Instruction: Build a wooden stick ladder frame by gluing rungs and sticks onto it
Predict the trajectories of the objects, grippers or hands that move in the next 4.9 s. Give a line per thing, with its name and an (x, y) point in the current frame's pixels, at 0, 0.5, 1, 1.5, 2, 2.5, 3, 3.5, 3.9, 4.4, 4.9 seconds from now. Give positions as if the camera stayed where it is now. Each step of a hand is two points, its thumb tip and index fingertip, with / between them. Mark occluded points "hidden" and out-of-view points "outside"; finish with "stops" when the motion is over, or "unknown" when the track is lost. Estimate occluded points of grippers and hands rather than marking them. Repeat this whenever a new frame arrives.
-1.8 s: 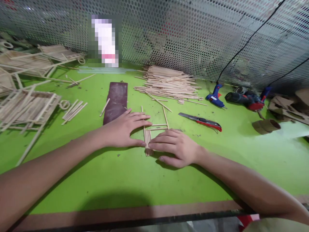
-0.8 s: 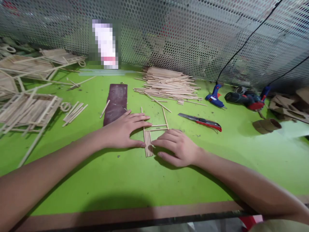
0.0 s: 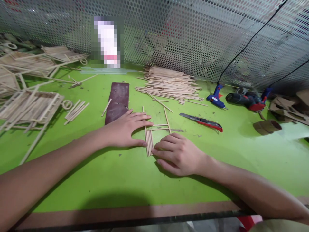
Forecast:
left hand: (150, 146)/(153, 124) (152, 146)/(153, 123) (151, 145)/(153, 124) (151, 145)/(153, 124) (152, 145)/(152, 123) (151, 145)/(153, 124) (151, 146)/(154, 124) (151, 146)/(154, 124) (151, 147)/(153, 124) (152, 147)/(154, 124) (111, 103)/(108, 100)
right hand: (156, 161)/(152, 155) (158, 162)/(149, 155) (158, 153)/(150, 146) (154, 157)/(149, 149) (162, 140)/(163, 141) (157, 146)/(158, 144) (156, 154)/(151, 149) (156, 153)/(151, 149) (160, 152)/(156, 148) (161, 145)/(162, 148) (161, 146)/(164, 149)

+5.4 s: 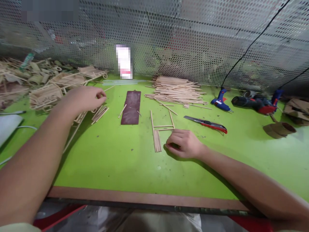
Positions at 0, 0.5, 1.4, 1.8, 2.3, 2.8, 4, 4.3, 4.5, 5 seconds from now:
thin wooden stick: (170, 110) (170, 110) hidden hidden (168, 130) (162, 141) (161, 143) (159, 140) stops
left hand: (117, 98)/(108, 99) (132, 111)/(117, 113) (123, 111)/(121, 112) (123, 110)/(121, 110) (145, 122)/(148, 109) (160, 152)/(163, 127) (159, 158)/(167, 131) (155, 149)/(163, 127) (156, 149)/(163, 129) (156, 150)/(162, 124)
right hand: (166, 145)/(168, 148) (166, 144)/(168, 146) (176, 101)/(176, 101) (171, 103)/(172, 103) (172, 132)/(173, 136) (168, 144)/(162, 142) (166, 145)/(158, 142) stops

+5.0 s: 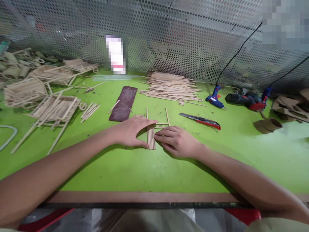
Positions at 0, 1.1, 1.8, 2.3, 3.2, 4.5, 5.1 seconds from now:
blue hot glue gun: (215, 98) (215, 98) (215, 98) (215, 98) (215, 98) (230, 63) (222, 52)
thin wooden stick: (154, 139) (157, 134) (159, 139) (159, 139) (159, 140) (172, 99) (179, 87)
left hand: (151, 148)/(157, 122) (152, 139)/(156, 126) (155, 140)/(159, 134) (154, 138)/(155, 138) (152, 138)/(149, 142) (162, 101)/(159, 104) (172, 90)/(170, 91)
right hand: (161, 143)/(153, 139) (159, 140)/(163, 138) (163, 146)/(168, 149) (163, 143)/(168, 145) (213, 90)/(210, 91) (226, 74)/(231, 72) (214, 66)/(221, 62)

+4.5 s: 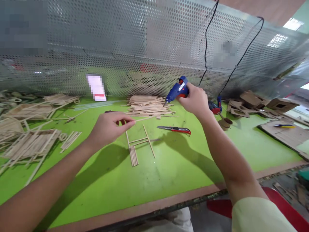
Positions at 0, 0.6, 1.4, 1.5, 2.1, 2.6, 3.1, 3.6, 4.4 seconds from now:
blue hot glue gun: (178, 90) (169, 85) (165, 88) (164, 88) (161, 89) (160, 90) (161, 90) (163, 90) (165, 89)
thin wooden stick: (143, 119) (146, 110) (145, 108) (145, 108) (144, 109) (144, 110) (144, 109) (143, 108) (142, 107)
left hand: (135, 122)/(134, 124) (141, 113)/(140, 114) (139, 109)/(139, 111) (139, 109)/(139, 111) (140, 109)/(139, 111) (140, 109)/(140, 111) (139, 108)/(139, 111) (136, 108)/(138, 109) (135, 107)/(136, 109)
right hand: (178, 97)/(181, 95) (168, 93)/(172, 90) (167, 96)/(166, 90) (166, 96)/(165, 91) (164, 98)/(164, 93) (165, 98)/(163, 94) (165, 98)/(164, 94) (166, 97)/(166, 94) (168, 97)/(168, 93)

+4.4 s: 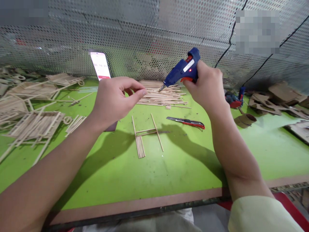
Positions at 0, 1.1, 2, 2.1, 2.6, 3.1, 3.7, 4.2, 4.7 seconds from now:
left hand: (145, 91)/(146, 93) (141, 86)/(142, 88) (141, 86)/(142, 88) (143, 88)/(144, 90) (143, 88)/(145, 90) (144, 89)/(145, 91) (141, 87)/(143, 89) (142, 89)/(144, 92) (141, 87)/(142, 90)

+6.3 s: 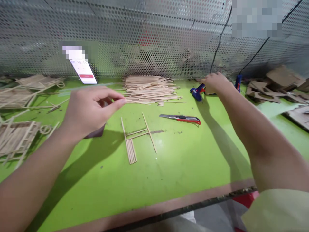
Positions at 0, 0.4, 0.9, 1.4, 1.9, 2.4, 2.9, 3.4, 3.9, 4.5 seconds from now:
thin wooden stick: (136, 102) (133, 130) (134, 137) (137, 141) (143, 145) (142, 147) (137, 148) stops
left hand: (125, 100)/(126, 101) (119, 128)/(120, 130) (118, 137)/(120, 137) (122, 140)/(125, 143) (130, 150)/(133, 140) (139, 164)/(139, 134) (139, 163)/(140, 134) stops

